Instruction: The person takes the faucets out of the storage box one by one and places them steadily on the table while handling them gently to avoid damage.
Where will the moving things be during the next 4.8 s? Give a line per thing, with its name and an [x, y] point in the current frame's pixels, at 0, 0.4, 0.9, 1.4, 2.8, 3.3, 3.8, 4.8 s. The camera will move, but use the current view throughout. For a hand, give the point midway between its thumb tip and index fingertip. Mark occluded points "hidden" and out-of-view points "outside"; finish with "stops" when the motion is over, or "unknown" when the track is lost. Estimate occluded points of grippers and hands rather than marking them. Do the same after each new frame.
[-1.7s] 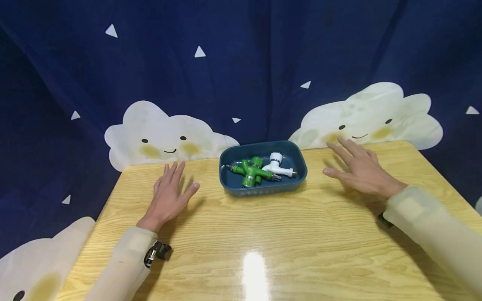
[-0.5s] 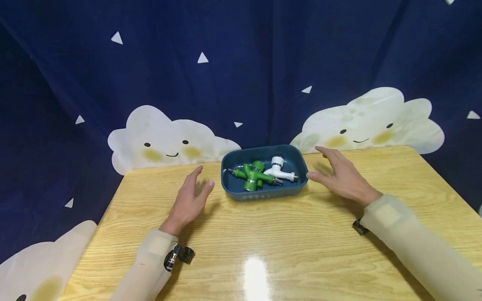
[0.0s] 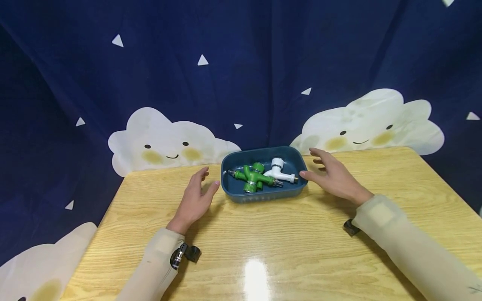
dark blue plastic storage box: [264, 174] [264, 174] [264, 174] [264, 174] [264, 174] [264, 175] [264, 176] [266, 184]
left hand: [215, 174] [218, 173] [224, 174] [227, 173] [229, 176] [228, 176] [229, 178] [229, 186]
right hand: [308, 159] [302, 162] [300, 162] [299, 163] [301, 166] [300, 166] [302, 169] [305, 176]

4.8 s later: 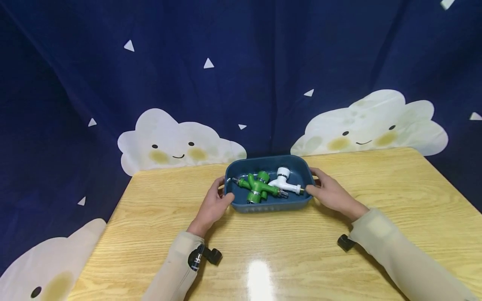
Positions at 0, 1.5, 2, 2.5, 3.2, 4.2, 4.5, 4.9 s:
dark blue plastic storage box: [269, 183] [272, 202] [272, 206] [274, 212] [274, 215] [275, 220] stops
left hand: [233, 185] [232, 203] [232, 209] [232, 215] [232, 219] [232, 223] stops
right hand: [307, 176] [314, 196] [316, 200] [316, 205] [317, 210] [319, 213] stops

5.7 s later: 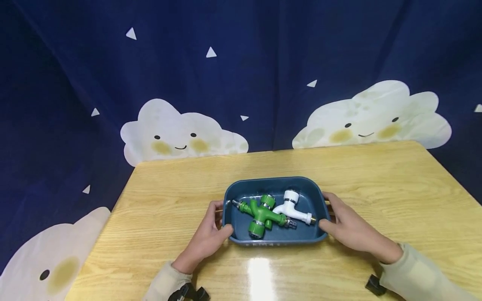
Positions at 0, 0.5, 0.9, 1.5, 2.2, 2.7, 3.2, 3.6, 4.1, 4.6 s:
right hand: [318, 206] [318, 205] [318, 204] [317, 206] [317, 206] [317, 202] [322, 187] [311, 188] [293, 195] [279, 203]

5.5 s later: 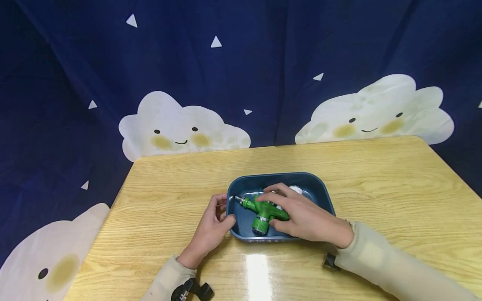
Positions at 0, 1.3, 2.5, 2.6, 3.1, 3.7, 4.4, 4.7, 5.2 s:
right hand: [265, 210] [261, 213] [263, 219] [264, 220] [265, 219] [266, 217] [267, 214] [266, 211] [267, 207]

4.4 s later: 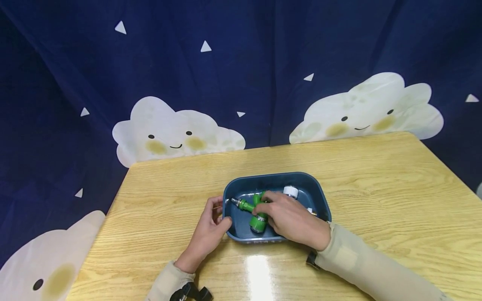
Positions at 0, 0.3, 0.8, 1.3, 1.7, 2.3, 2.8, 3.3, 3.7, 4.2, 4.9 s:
green plastic faucet: [264, 211] [262, 208] [262, 205] [265, 200] [268, 197] [270, 194] [271, 193] [272, 191] [272, 191] stops
right hand: [263, 215] [261, 212] [262, 208] [266, 203] [269, 200] [271, 196] [272, 195] [273, 194] [274, 194] [275, 192] [277, 190]

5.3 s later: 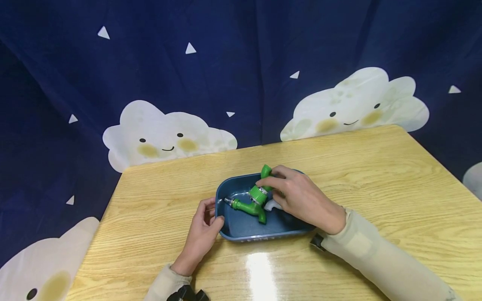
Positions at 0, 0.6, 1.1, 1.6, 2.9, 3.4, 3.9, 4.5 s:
green plastic faucet: [265, 186] [265, 185] [265, 185] [265, 184] [266, 183] [267, 182] [269, 179] [271, 176]

